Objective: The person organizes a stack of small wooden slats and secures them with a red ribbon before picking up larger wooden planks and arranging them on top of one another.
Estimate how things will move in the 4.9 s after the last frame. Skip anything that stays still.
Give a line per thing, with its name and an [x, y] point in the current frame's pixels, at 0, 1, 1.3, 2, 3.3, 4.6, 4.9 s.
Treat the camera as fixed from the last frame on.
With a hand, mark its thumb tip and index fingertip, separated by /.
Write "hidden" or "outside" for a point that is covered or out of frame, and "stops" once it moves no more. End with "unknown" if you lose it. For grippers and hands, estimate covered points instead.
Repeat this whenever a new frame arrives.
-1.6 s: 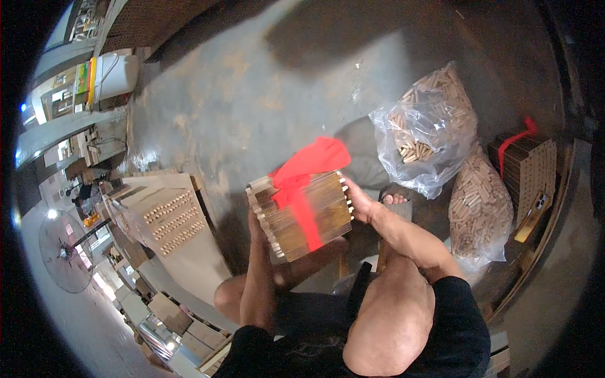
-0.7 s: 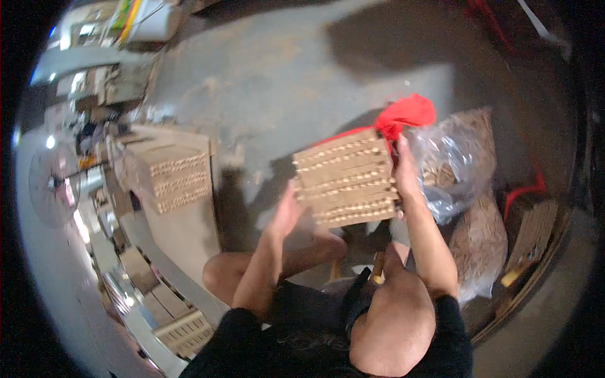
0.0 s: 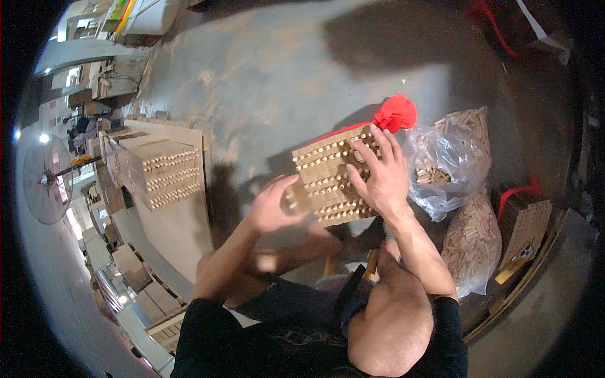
bundle of wooden slats with dowels: [340, 178] [343, 173] [343, 173] [309, 188] [350, 181] [158, 307] [139, 278]
red ribbon: [388, 117] [388, 117] [388, 117] [287, 161] [340, 158] [146, 302] [128, 270]
wooden slat with dowels: [298, 197] [407, 150] [396, 154] [365, 158] [398, 144] [147, 287] [123, 264]
left hand: [305, 215]/[295, 178] [324, 184]/[293, 163] [317, 179]/[287, 164] [279, 179]/[289, 178] [298, 183]/[315, 183] [147, 316]/[147, 319] [128, 278]/[132, 280]
right hand: [355, 166]/[358, 143] [411, 144]/[407, 136] [398, 140]/[401, 137] [365, 149]/[355, 149] [399, 131]/[398, 139] [138, 289]/[156, 282] [115, 263]/[134, 257]

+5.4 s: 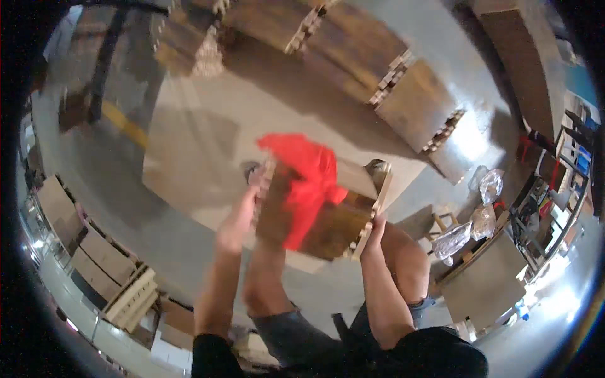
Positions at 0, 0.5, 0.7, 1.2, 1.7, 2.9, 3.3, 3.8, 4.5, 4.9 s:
bundle of wooden slats with dowels: [312, 208] [309, 153] [294, 149] [307, 154] stops
red ribbon: [307, 184] [319, 131] [306, 126] [316, 138] stops
wooden slat with dowels: [372, 215] [366, 140] [352, 143] [351, 169] [351, 146] [273, 97] [286, 93] [291, 97] [292, 101] [330, 73]
dark wooden slat with dowels: hidden [359, 56] [359, 56] [359, 56] [359, 56] [353, 47] [348, 50] [362, 20] [375, 19] [378, 17]
left hand: [260, 179]/[266, 170] [279, 110]/[290, 118] [268, 103]/[271, 112] [263, 106]/[267, 96] [286, 119]/[288, 101] [269, 84]/[281, 81] [282, 82]/[286, 81] [280, 84]/[284, 83] [285, 92]/[293, 91] [324, 69]/[328, 70]
right hand: [380, 209]/[365, 203] [360, 145]/[365, 135] [341, 155]/[357, 134] [325, 188]/[344, 136] [332, 157]/[361, 119] [356, 75]/[362, 46] [359, 76]/[364, 45] [369, 50]/[377, 19] [383, 45]/[390, 18] [387, 43]/[395, 17]

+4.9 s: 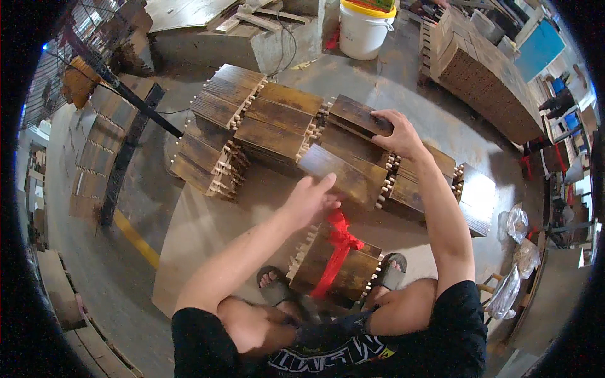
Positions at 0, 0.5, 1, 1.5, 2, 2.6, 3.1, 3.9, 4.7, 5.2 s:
red ribbon: [340, 244] [340, 244] [340, 244] [340, 244] [340, 244] [338, 243] [334, 228] [345, 273] [355, 262] [361, 268]
dark wooden slat with dowels: [364, 118] [353, 144] [359, 144] [356, 145] [352, 149] stops
left hand: [334, 174]/[337, 178] [337, 171]/[339, 177] [345, 169]/[347, 176] [343, 181]/[341, 187] [291, 238]/[296, 234] [336, 257]/[339, 225] [337, 244]/[341, 236] [298, 314]/[286, 319] [251, 306]/[249, 301] [309, 290]/[313, 294]
right hand: [379, 138]/[376, 112] [369, 161]/[367, 140] [370, 151]/[371, 141] [376, 137]/[379, 115] [359, 225]/[354, 216] [350, 231]/[350, 225] [359, 226]/[354, 210] [387, 228]/[387, 224] [414, 282]/[407, 288] [414, 228]/[421, 228]

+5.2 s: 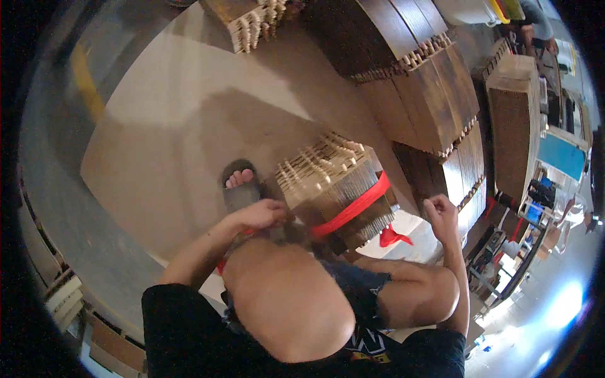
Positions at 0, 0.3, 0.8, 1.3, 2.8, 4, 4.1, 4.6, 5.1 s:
bundle of wooden slats with dowels: [338, 197] [343, 197] [315, 190] [306, 170] [324, 176] stops
red ribbon: [354, 208] [347, 202] [318, 191] [310, 181] [355, 203] [355, 203] [355, 203] [341, 186] [340, 188]
left hand: [284, 208]/[285, 213] [293, 226]/[298, 221] [261, 178]/[268, 180] [289, 115]/[283, 123] [308, 168]/[298, 129] [383, 179]/[395, 169] [364, 169]/[378, 159] [311, 158]/[326, 142] [315, 144]/[333, 140]
right hand: [427, 199]/[430, 202] [384, 168]/[380, 160] [357, 179]/[344, 179] [330, 207]/[314, 201] [390, 183]/[384, 178] [381, 237]/[383, 227] [371, 227]/[373, 218] [350, 213]/[345, 207] [346, 220]/[348, 209]

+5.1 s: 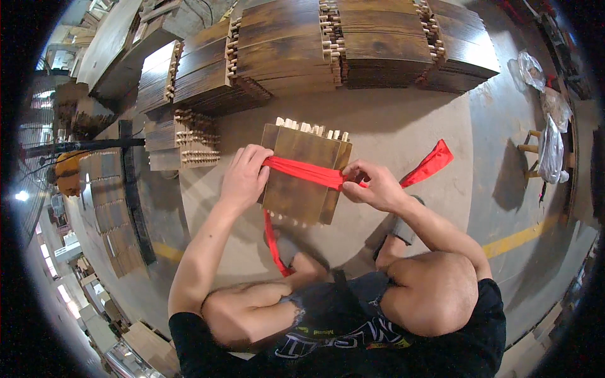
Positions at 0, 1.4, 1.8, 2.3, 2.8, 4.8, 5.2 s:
red ribbon: [304, 172] [325, 154] [331, 149] [287, 156] [329, 212] [361, 171] [361, 171]
left hand: [264, 167]/[268, 154] [280, 156]/[281, 148] [280, 151]/[279, 147] [221, 156]/[217, 152] [267, 221]/[263, 218] [348, 197]/[349, 194] [352, 214]/[354, 204]
right hand: [348, 184]/[346, 174] [364, 179]/[357, 161] [378, 166]/[374, 159] [364, 166]/[363, 158] [360, 157]/[359, 151] [451, 153]/[459, 147] [465, 149]/[470, 146]

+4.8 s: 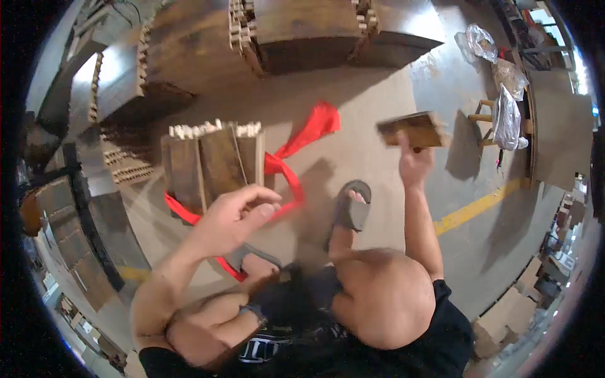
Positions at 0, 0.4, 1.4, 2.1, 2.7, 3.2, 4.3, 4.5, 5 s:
brown wooden slat with dowels: [412, 130] [421, 131] [334, 118] [318, 139] [419, 115] [338, 144] [287, 172] [286, 181] [284, 185]
left hand: [272, 200]/[278, 194] [282, 216]/[285, 204] [275, 167]/[273, 148] [266, 147]/[269, 132] [254, 152]/[262, 145] [253, 162]/[269, 159] [271, 194]/[273, 164] [270, 189]/[277, 166] [268, 194]/[274, 178]
right hand: [394, 134]/[404, 128] [410, 129]/[416, 125] [328, 127]/[306, 122] [306, 144]/[284, 135] [425, 122]/[426, 108] [337, 147]/[334, 135] [291, 187]/[276, 189] [291, 186]/[279, 192] [294, 184]/[282, 194]

